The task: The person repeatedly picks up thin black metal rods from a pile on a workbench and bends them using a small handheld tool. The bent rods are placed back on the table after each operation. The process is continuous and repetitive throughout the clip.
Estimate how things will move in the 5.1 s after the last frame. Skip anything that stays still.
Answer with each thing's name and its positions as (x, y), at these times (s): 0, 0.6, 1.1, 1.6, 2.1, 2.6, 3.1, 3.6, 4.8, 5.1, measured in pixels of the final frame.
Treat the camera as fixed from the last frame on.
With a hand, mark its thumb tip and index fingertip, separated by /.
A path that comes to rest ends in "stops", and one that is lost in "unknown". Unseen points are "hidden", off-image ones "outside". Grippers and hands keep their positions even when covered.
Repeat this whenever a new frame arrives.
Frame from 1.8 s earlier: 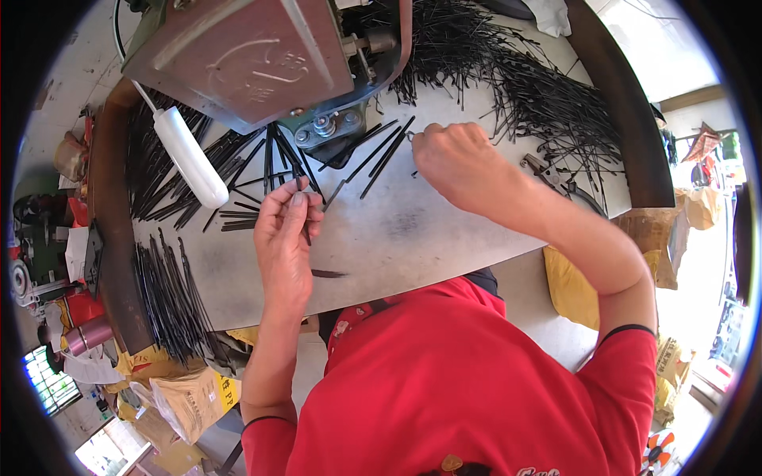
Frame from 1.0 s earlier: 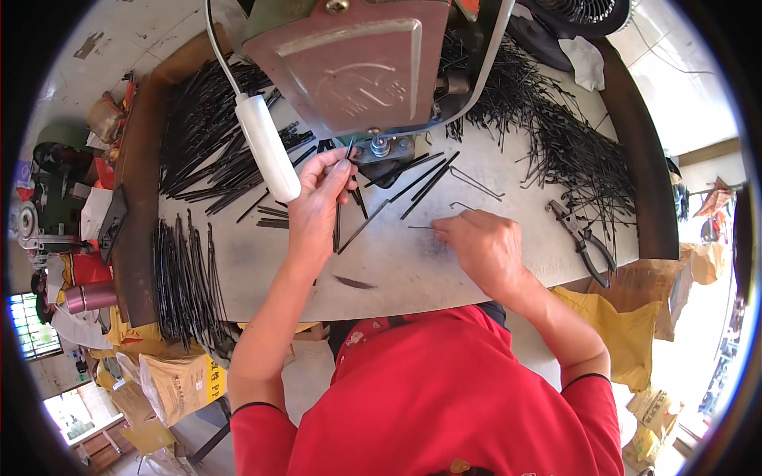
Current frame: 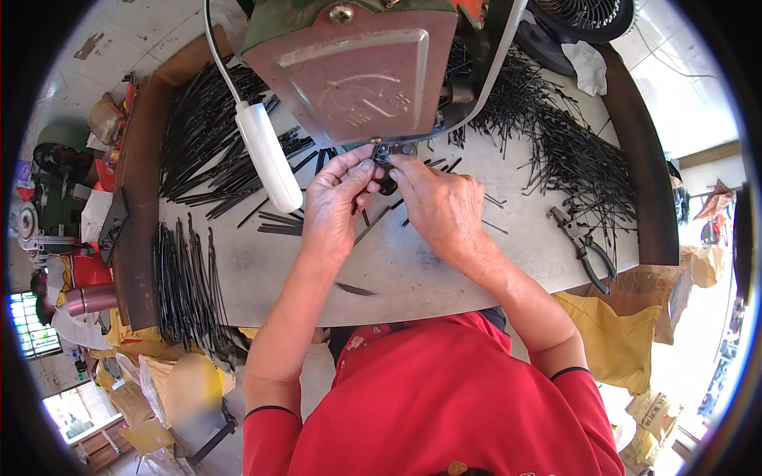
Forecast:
short black metal rod: (362, 193) (362, 191) (362, 191) (363, 191) (364, 188) (368, 171) (411, 203) hidden (401, 186) (400, 184)
left hand: (369, 163)/(371, 151) (370, 169)/(372, 156) (370, 163)/(371, 151) (371, 164)/(371, 151) (373, 167)/(374, 154) (375, 162)/(376, 154) (356, 214)/(358, 198) (257, 176)/(260, 164) (375, 161)/(372, 150) (375, 162)/(373, 152)
right hand: (407, 178)/(407, 165) (405, 181)/(406, 166) (402, 180)/(404, 161) (403, 179)/(402, 160) (403, 179)/(402, 164) (406, 175)/(404, 164) (437, 203)/(433, 190) (422, 263)/(407, 244) (396, 172)/(388, 172) (396, 175)/(394, 178)

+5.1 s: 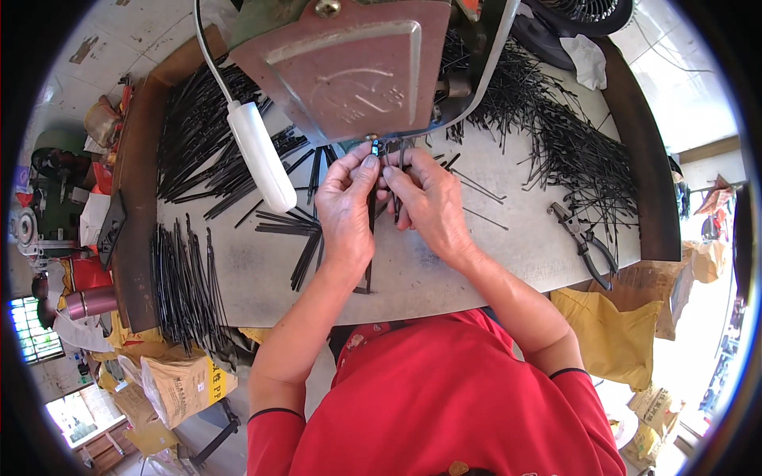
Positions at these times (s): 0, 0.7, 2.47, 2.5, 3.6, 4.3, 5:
short black metal rod: (399, 181) (384, 177) (427, 148) stops
long black metal rod: (371, 214) (384, 239) (331, 157) (330, 157) (334, 165) stops
left hand: (374, 158)/(371, 149) (379, 203)/(377, 195) (334, 156)/(323, 155) (334, 155)/(323, 155) (337, 162)/(329, 162) stops
right hand: (394, 171)/(392, 174) (386, 176)/(385, 173) (432, 140)/(423, 143) stops

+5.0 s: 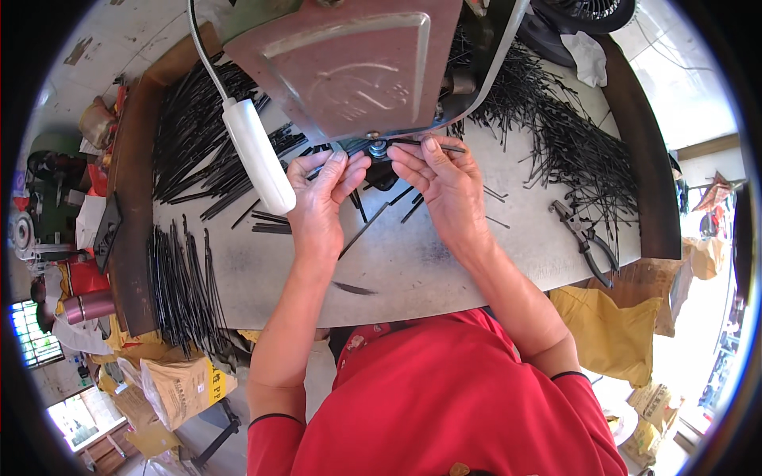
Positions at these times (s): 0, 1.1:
short black metal rod: (426, 144) (288, 198)
long black metal rod: (332, 161) (291, 223)
left hand: (338, 155)/(331, 156) (265, 161)/(275, 150)
right hand: (435, 139)/(426, 140) (568, 216)/(570, 204)

